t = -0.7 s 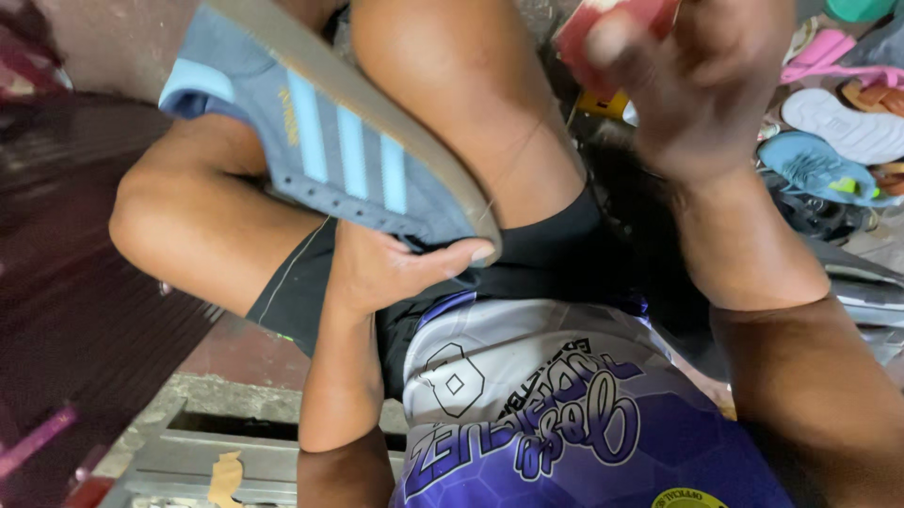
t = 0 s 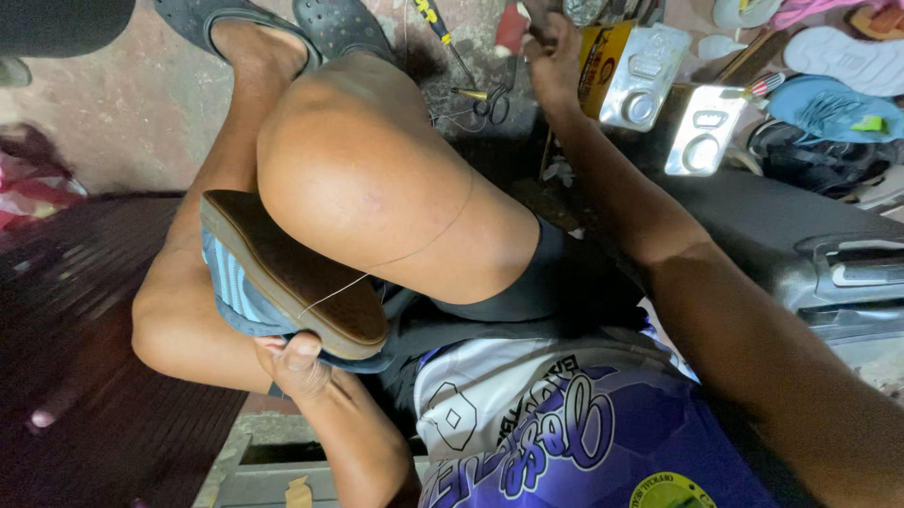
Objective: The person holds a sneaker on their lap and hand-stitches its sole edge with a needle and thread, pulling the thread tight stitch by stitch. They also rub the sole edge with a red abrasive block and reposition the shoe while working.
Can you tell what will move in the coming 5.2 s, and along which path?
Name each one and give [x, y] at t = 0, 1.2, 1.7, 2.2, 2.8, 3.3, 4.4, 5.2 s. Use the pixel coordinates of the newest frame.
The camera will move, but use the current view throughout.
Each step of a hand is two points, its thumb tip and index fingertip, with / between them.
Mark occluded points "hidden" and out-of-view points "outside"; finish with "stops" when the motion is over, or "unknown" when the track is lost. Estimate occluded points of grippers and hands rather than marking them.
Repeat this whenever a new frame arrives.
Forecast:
blue suede sneaker with light blue stripes: [290, 282] [247, 296] [268, 301] [281, 295] [276, 292] [289, 299] [287, 296] [354, 235]
yellow-handled stitching awl: hidden hidden [540, 230] [532, 310] [477, 313] [475, 307] hidden [536, 234]
thin tan stitching thread: [388, 262] [447, 260] [475, 285] [461, 294] [463, 272] [468, 266] hidden [377, 344]
left hand: [313, 338]/[282, 289] [425, 358]/[379, 315] [439, 340]/[378, 297] [443, 348]/[409, 326] [437, 332]/[413, 318] [444, 323]/[418, 311] [443, 314]/[425, 307] [367, 364]/[332, 366]
right hand: [515, 38]/[516, 14] outside [550, 224]/[520, 219] [502, 311]/[481, 296] [478, 316]/[443, 303] [496, 319]/[450, 296] [463, 301]/[452, 288] [511, 246]/[511, 243]

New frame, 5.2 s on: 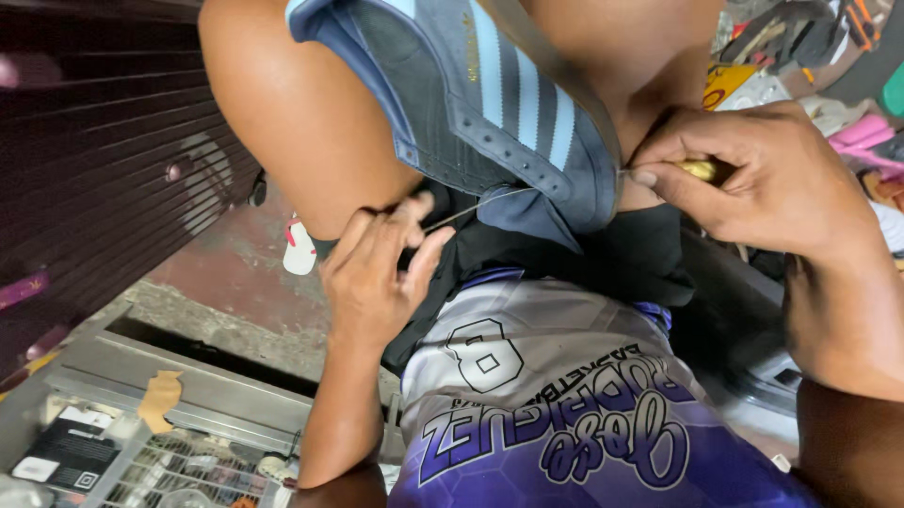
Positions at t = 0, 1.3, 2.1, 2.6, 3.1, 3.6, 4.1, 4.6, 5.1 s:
blue suede sneaker with light blue stripes: [487, 92] [505, 111] [475, 121] [479, 126] [481, 126] [482, 141] [466, 167] [471, 272] [502, 122]
yellow-handled stitching awl: [689, 171] [733, 187] [716, 183] [719, 181] [721, 181] [725, 179] [734, 180] [755, 212] [701, 190]
thin tan stitching thread: [463, 212] [515, 220] [476, 212] [512, 219] [515, 221] [536, 238] [539, 232] [541, 226] [544, 221]
left hand: [434, 231]/[408, 210] [479, 201]/[491, 173] [425, 238]/[407, 211] [487, 231]/[488, 223] [495, 227]/[490, 199] [510, 252]/[500, 220] [534, 279]/[493, 256] [548, 313]/[526, 301] [518, 241]/[496, 214]
right hand: [651, 175]/[652, 172] [691, 207]/[678, 194] [676, 201]/[661, 182] [678, 200]/[666, 182] [681, 203]/[668, 184] [684, 201]/[671, 186] [684, 202]/[672, 191] [701, 227]/[684, 215] [725, 207]/[714, 193]

